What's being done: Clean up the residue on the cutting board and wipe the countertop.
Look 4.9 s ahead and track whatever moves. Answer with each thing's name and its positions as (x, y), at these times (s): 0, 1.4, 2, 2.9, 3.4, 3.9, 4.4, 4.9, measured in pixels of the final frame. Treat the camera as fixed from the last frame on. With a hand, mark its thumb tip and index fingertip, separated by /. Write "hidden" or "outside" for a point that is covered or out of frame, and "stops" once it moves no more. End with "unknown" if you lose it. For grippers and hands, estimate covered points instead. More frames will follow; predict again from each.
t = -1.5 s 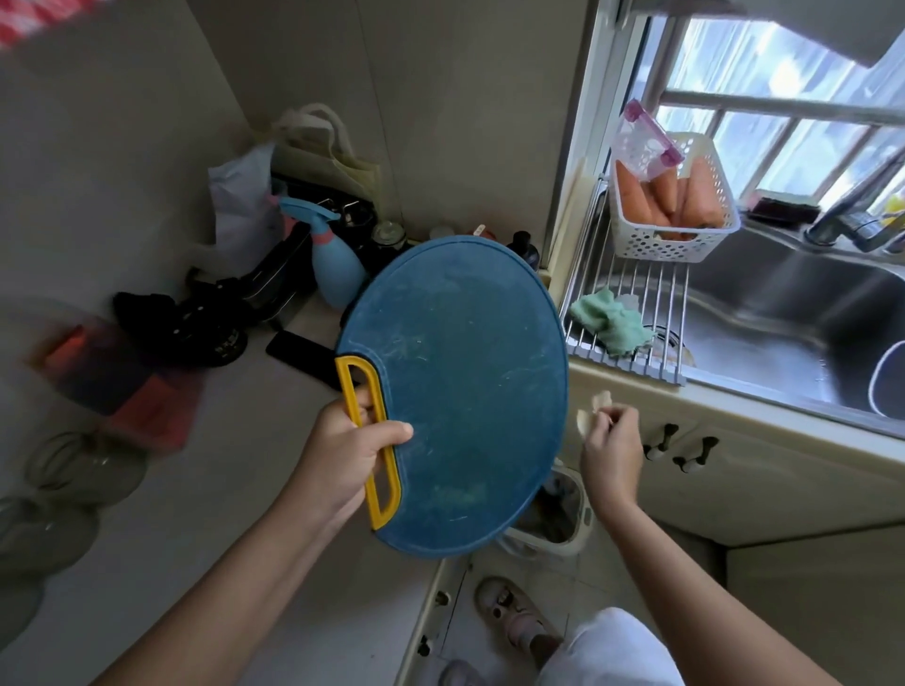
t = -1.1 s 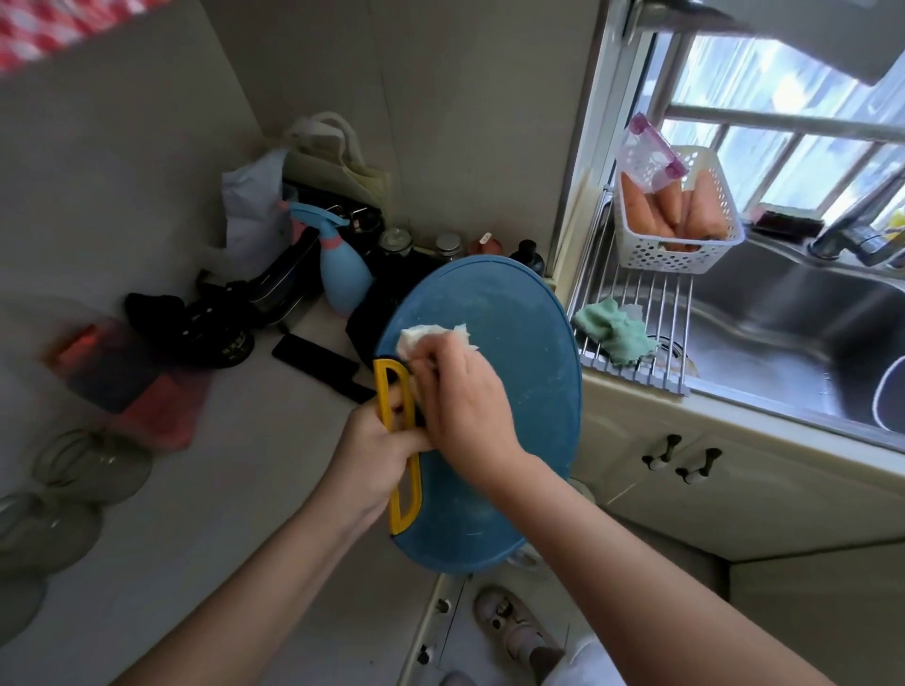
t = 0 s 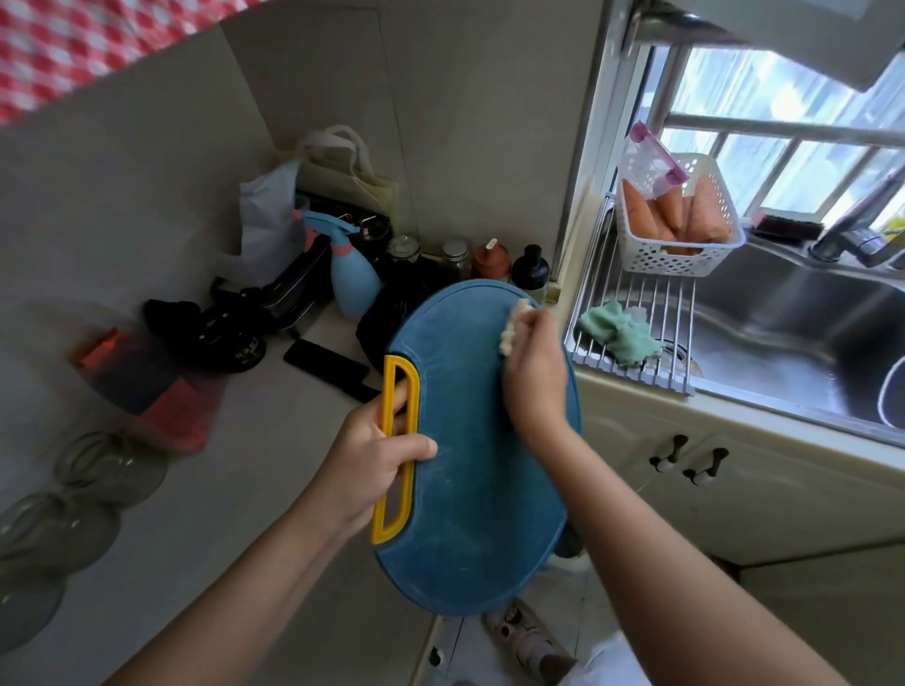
round blue cutting board with yellow handle: (478, 446) (451, 431) (486, 438) (468, 375) (507, 373) (475, 318) (472, 307) (454, 312)
crumpled white paper towel: (513, 327) (579, 346) (419, 369) (576, 430) (562, 423) (545, 414) (524, 403) (577, 415)
left hand: (439, 448)/(454, 396) (414, 439)/(418, 383) (438, 434)/(445, 390) (427, 395)/(424, 342) (470, 386)/(467, 330) (437, 345)/(428, 292) (446, 340)/(438, 291) (421, 339)/(407, 293)
right hand: (520, 327)/(516, 330) (585, 316)/(588, 348) (424, 347)/(429, 354) (595, 423)/(589, 445) (606, 328)/(598, 357) (584, 422)/(582, 451) (534, 391)/(541, 384) (585, 407)/(586, 403)

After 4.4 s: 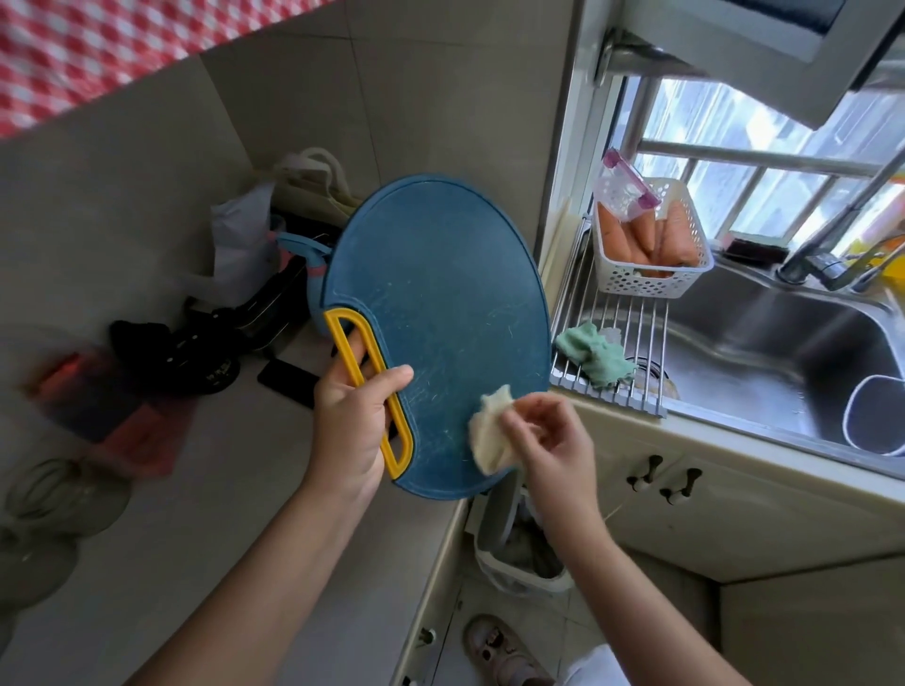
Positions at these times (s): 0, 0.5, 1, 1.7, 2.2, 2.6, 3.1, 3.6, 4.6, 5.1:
round blue cutting board with yellow handle: (438, 335) (421, 340) (407, 331) (402, 320) (402, 329) (411, 354) (443, 390) (429, 403) (286, 494) (241, 575)
crumpled white paper towel: (492, 430) (548, 440) (503, 461) (520, 458) (516, 471) (596, 454) (511, 391) (502, 402) (500, 352) (492, 352)
left hand: (413, 368)/(403, 320) (388, 367)/(374, 321) (377, 358)/(362, 320) (366, 347)/(345, 303) (368, 354)/(350, 309) (370, 374)/(358, 325) (402, 400)/(400, 351) (386, 406)/(382, 357) (182, 511)/(185, 464) (136, 645)/(129, 608)
right hand: (502, 418)/(509, 411) (555, 431)/(556, 428) (458, 458)/(470, 463) (473, 452)/(484, 434) (478, 425)/(479, 434) (596, 431)/(580, 429) (506, 384)/(508, 378) (512, 403)/(506, 396) (499, 353)/(511, 345) (334, 441)/(347, 427)

